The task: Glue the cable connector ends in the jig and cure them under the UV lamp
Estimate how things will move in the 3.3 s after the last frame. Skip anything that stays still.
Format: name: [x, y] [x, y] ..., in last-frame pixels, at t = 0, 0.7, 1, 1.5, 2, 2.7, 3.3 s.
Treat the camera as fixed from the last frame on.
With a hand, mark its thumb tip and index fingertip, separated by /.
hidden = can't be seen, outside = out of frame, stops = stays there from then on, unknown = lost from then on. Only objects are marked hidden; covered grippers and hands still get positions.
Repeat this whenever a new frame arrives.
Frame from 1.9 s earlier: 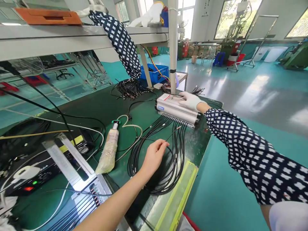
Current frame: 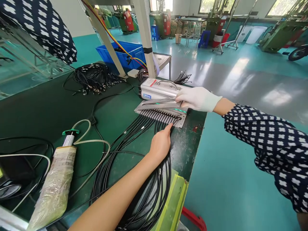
silver UV lamp with handle: [164, 91] [164, 91] [164, 91] [164, 96] [159, 101] [149, 117] [140, 126]
left hand: [168, 132]/[171, 124] [170, 131]/[173, 123] [170, 132]/[174, 124] [170, 135]/[172, 129] outside outside outside
right hand: [181, 105]/[178, 103] [182, 107]/[178, 105] [183, 119]/[183, 117] [173, 90]/[170, 81] [166, 89]/[159, 81] [162, 102]/[159, 92] [152, 105]/[148, 90]

